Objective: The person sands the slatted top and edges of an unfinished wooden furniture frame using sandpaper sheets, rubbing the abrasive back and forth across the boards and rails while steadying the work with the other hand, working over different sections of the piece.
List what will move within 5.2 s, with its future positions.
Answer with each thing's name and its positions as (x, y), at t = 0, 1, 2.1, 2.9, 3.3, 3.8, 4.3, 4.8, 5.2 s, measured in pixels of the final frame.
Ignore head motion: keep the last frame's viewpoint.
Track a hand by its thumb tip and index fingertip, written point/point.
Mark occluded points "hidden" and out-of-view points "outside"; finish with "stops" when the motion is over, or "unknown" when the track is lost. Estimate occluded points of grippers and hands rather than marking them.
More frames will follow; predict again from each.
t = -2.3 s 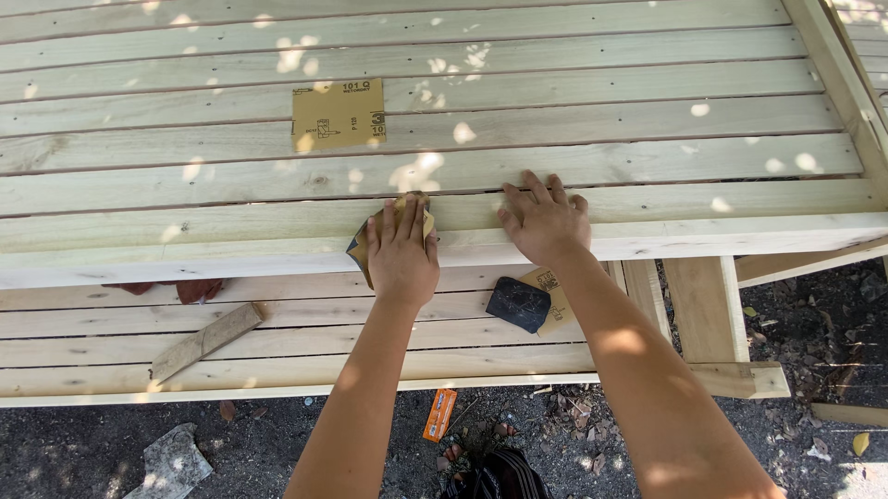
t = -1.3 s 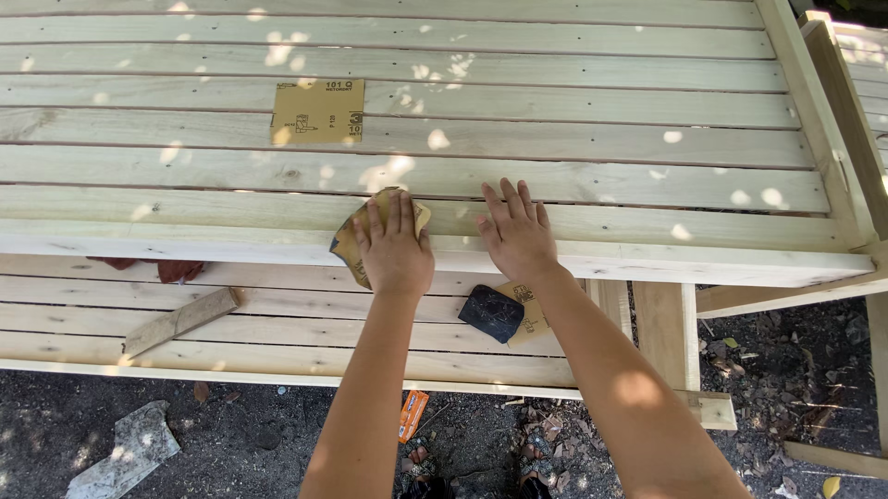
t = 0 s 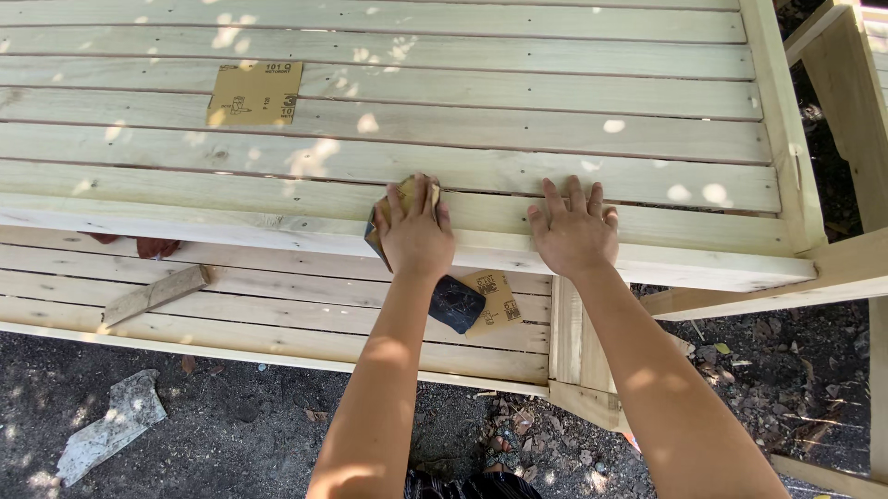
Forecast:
crumpled tan and dark grey sandpaper sheet: (402, 216) (496, 251) (500, 235) (509, 233) (535, 236) (504, 248) (517, 231) (557, 230) (455, 230)
left hand: (449, 212)/(436, 182) (544, 245)/(537, 201) (543, 239)/(528, 201) (548, 252)/(540, 210) (574, 255)/(567, 208) (551, 243)/(545, 202) (556, 227)/(547, 190) (592, 237)/(580, 189) (501, 225)/(479, 183)
right hand: (535, 211)/(549, 181) (563, 204)/(581, 171) (561, 205)/(574, 174) (561, 213)/(578, 170) (587, 205)/(605, 168) (591, 204)/(606, 169) (596, 202)/(613, 166) (604, 198)/(624, 161) (625, 201)/(645, 166)

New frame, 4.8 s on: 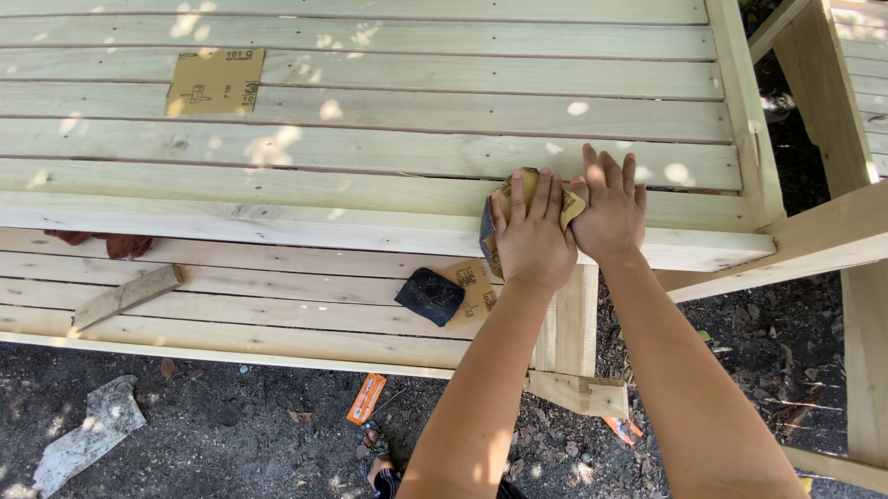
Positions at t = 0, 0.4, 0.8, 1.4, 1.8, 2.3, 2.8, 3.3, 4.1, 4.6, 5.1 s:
crumpled tan and dark grey sandpaper sheet: (529, 216) (426, 219) (398, 214) (412, 210) (496, 214) (546, 217) (538, 221) (500, 226) (482, 227) (518, 227) (534, 222)
left hand: (562, 221)/(550, 174) (472, 212)/(449, 170) (446, 199)/(430, 163) (464, 207)/(448, 166) (538, 221)/(524, 173) (590, 226)/(570, 177) (580, 239)/(576, 186) (547, 228)/(536, 184) (527, 237)/(526, 191) (566, 240)/(566, 197) (578, 232)/(574, 193)
right hand: (574, 182)/(594, 145) (595, 185)/(615, 150) (597, 187)/(618, 150) (598, 184)/(618, 148) (604, 184)/(623, 148) (614, 174)/(633, 143) (598, 179)/(622, 148) (595, 177)/(616, 145) (620, 160)/(639, 133) (613, 169)/(633, 139) (602, 174)/(623, 142)

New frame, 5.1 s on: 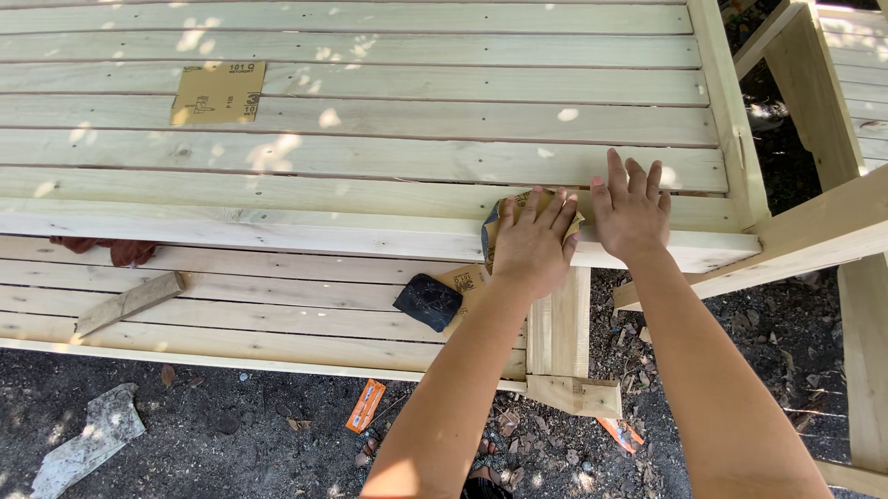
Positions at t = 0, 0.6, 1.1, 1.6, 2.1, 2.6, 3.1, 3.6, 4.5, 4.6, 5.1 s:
crumpled tan and dark grey sandpaper sheet: (529, 226) (482, 224) (369, 222) (287, 208) (295, 205) (377, 220) (406, 227) (407, 223) (486, 229) (434, 222) (480, 223)
left hand: (572, 236)/(568, 198) (521, 229)/(517, 189) (413, 220)/(407, 187) (326, 211)/(322, 221) (315, 214)/(318, 223) (395, 220)/(387, 251) (423, 220)/(431, 244) (420, 214)/(437, 238) (515, 233)/(493, 259) (451, 218)/(456, 240) (500, 222)/(494, 241)
right hand: (594, 179)/(614, 147) (553, 183)/(570, 151) (467, 193)/(482, 157) (473, 192)/(495, 161) (478, 192)/(501, 162) (473, 195)/(495, 164) (559, 212)/(590, 180) (553, 208)/(588, 178) (553, 205)/(584, 174) stops

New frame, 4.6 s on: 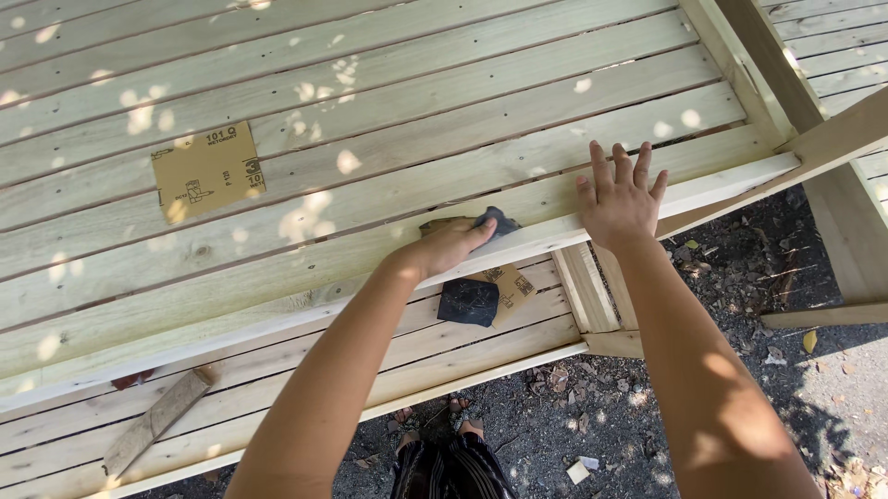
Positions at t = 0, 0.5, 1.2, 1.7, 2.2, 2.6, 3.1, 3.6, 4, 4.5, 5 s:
crumpled tan and dark grey sandpaper sheet: (470, 229) (512, 215) (403, 243) (394, 242) (411, 241) (399, 242) (412, 240) (377, 252) (333, 269) (353, 259) (376, 252)
left hand: (495, 221)/(492, 238) (540, 209)/(526, 226) (420, 232)/(414, 244) (403, 230)/(403, 255) (429, 236)/(424, 256) (412, 234)/(409, 247) (420, 231)/(416, 248) (389, 245)/(387, 270) (348, 261)/(352, 286) (359, 254)/(364, 267) (383, 250)/(384, 261)
right hand: (580, 177)/(595, 137) (579, 177)/(592, 139) (578, 175)/(589, 138) (570, 175)/(578, 137) (504, 190)/(513, 150) (510, 189)/(522, 151) stops

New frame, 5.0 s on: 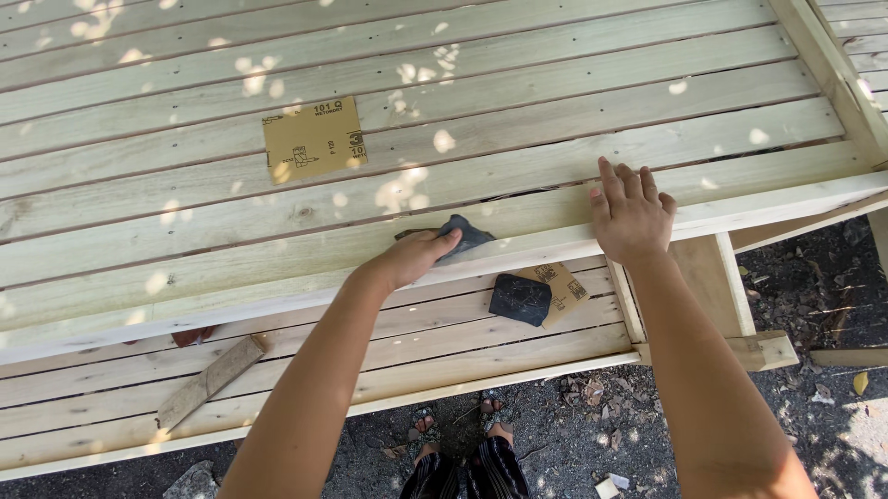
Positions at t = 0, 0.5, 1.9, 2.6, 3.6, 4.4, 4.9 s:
crumpled tan and dark grey sandpaper sheet: (447, 237) (497, 235) (560, 222) (584, 219) (454, 243) (449, 229) (424, 228)
left hand: (458, 233)/(450, 248) (525, 235)/(500, 268) (589, 220)/(563, 246) (619, 220)/(580, 258) (478, 243)/(469, 256) (469, 242)/(450, 252) (433, 266)/(464, 256)
right hand: (595, 189)/(605, 156) (597, 194)/(604, 158) (639, 188)/(646, 156) (653, 177)/(664, 146) (632, 178)/(641, 150) (624, 182)/(643, 155) (576, 220)/(606, 200)

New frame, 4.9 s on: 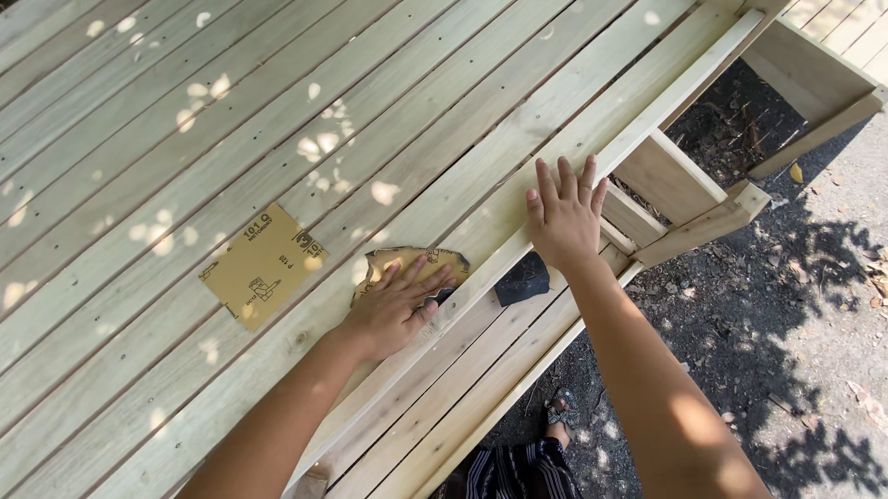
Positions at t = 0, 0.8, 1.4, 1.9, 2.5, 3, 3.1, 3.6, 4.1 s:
crumpled tan and dark grey sandpaper sheet: (409, 276) (482, 214) (499, 188) (492, 177) (471, 195) (457, 206) (486, 180) (489, 188) (461, 208)
left hand: (440, 305)/(459, 278) (520, 234)/(531, 202) (542, 200)/(550, 169) (530, 195)/(532, 162) (522, 203)/(529, 174) (507, 213)/(516, 182) (518, 201)/(522, 174) (526, 204)/(532, 176) (513, 220)/(526, 189)
right hand: (534, 189)/(546, 157) (539, 189)/(561, 156) (545, 192)/(569, 161) (547, 192)/(572, 161) (546, 193)/(570, 163) stops

